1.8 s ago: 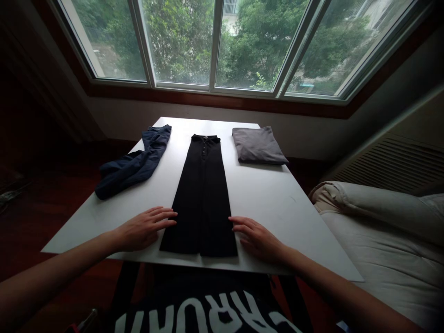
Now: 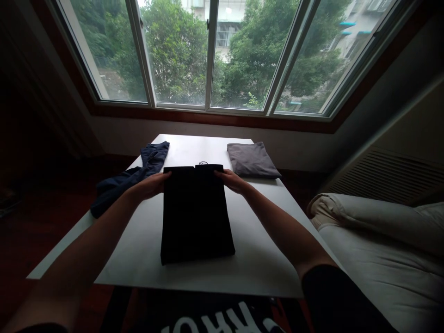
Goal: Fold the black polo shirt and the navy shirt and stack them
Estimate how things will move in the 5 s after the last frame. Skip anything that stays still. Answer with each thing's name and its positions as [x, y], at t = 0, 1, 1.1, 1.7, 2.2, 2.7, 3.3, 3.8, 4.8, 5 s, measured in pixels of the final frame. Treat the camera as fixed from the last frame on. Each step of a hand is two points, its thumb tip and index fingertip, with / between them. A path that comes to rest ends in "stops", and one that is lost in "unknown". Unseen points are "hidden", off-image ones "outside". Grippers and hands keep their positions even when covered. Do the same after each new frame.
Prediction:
black polo shirt: [197, 213] [196, 211] [196, 211] [198, 202] [202, 198] [201, 192] stops
right hand: [214, 173]/[210, 178] [199, 179]/[199, 174] [195, 184]/[195, 178] [207, 177]/[209, 168] [206, 182]/[206, 173] [206, 200]/[204, 188] [216, 221]/[214, 201] [230, 218]/[221, 212] [222, 220]/[218, 213] [222, 221]/[218, 218]

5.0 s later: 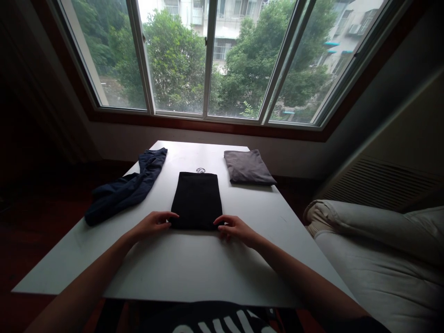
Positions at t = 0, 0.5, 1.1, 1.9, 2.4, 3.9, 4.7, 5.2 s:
black polo shirt: [197, 201] [197, 204] [197, 203] [197, 203] [197, 199] [197, 198] [198, 196] [225, 217]
left hand: [172, 225]/[178, 219] [172, 225]/[175, 224] [168, 228]/[179, 219] [175, 222]/[179, 221] [174, 216]/[175, 217] [172, 221]/[186, 213] [169, 213]/[180, 209] [192, 175]/[193, 182]
right hand: [218, 228]/[214, 225] [218, 234]/[214, 231] [214, 236]/[211, 224] [213, 234]/[208, 222] [216, 226]/[209, 220] [218, 225]/[211, 218] [220, 220]/[212, 216] [278, 173]/[269, 174]

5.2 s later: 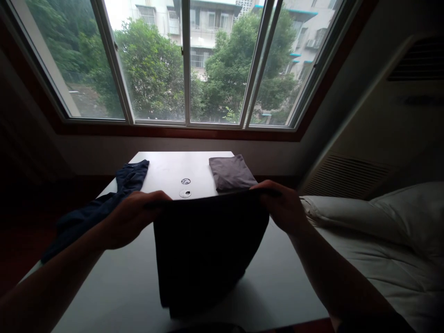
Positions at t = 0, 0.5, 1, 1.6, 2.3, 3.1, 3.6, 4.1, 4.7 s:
black polo shirt: [205, 248] [236, 131] [234, 172] stops
navy button-up shirt: [104, 208] [104, 208] [104, 208] [104, 208] [151, 210] [177, 245] [173, 237] [173, 240] [169, 225]
left hand: [163, 205]/[166, 211] [219, 109]/[219, 115] [223, 187]/[225, 183] [170, 187]/[170, 184] [199, 233]/[201, 225] [161, 205]/[169, 202] [167, 201]/[173, 195] [174, 214]/[187, 207] [151, 193]/[153, 192]
right hand: [255, 194]/[248, 192] [269, 104]/[264, 112] [251, 181]/[253, 183] [225, 185]/[226, 181] [205, 189]/[203, 190] [195, 198]/[198, 201] [205, 188]/[204, 190] [207, 196]/[210, 196] [225, 180]/[225, 186]

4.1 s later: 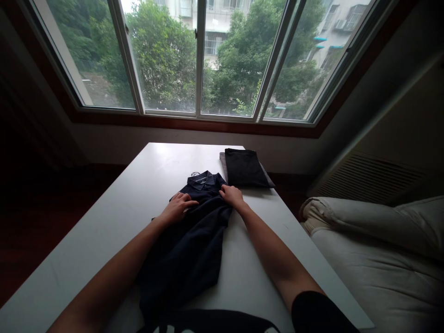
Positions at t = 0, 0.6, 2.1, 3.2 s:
navy button-up shirt: [189, 239] [184, 223] [184, 225] [173, 224]
left hand: [185, 209]/[198, 202] [162, 186]/[164, 186] [148, 182]/[146, 181] [164, 183]/[162, 182]
right hand: [219, 192]/[222, 192] [240, 177]/[239, 184] [226, 185]/[228, 181] [221, 187]/[226, 185]

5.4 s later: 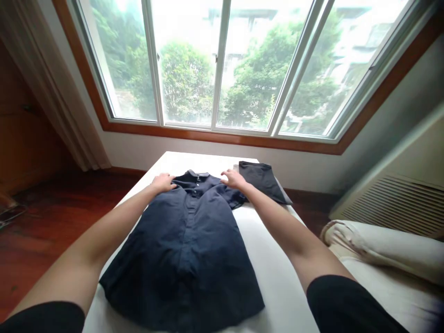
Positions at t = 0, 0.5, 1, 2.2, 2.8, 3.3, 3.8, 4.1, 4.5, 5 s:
navy button-up shirt: [189, 240] [191, 239] [189, 233] [188, 225] [187, 226] [187, 228] [187, 224] [189, 231] stops
left hand: [175, 185]/[174, 177] [178, 191]/[172, 184] [150, 190]/[148, 184] [221, 243]/[228, 229] [244, 309]/[257, 281] [242, 309]/[257, 285] [219, 245]/[226, 235] [154, 184]/[149, 182] unknown
right hand: [222, 181]/[222, 175] [207, 199]/[209, 191] [231, 188]/[229, 188] [241, 189]/[244, 184] [226, 172]/[227, 174] [208, 187]/[208, 185] [211, 187]/[215, 182] [214, 187]/[216, 181] [217, 187]/[215, 184] [214, 190]/[212, 188]

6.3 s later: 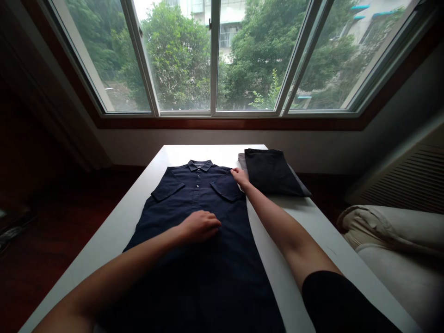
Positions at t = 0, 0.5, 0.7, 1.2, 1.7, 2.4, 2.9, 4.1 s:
navy button-up shirt: [194, 245] [193, 233] [192, 235] [184, 240] [176, 240] [176, 238] [183, 241] [187, 234]
left hand: [217, 233]/[221, 229] [272, 321]/[274, 314] [270, 327]/[271, 323] [232, 323]/[234, 323] outside/[198, 324] [206, 296]/[216, 269] [144, 223]/[141, 226] [169, 257]/[173, 257]
right hand: [232, 172]/[230, 172] [228, 175]/[232, 172] [228, 173]/[230, 172] [214, 163]/[215, 162] [196, 167]/[197, 168] [198, 175]/[202, 170] [168, 180]/[167, 176] [164, 179]/[167, 172]

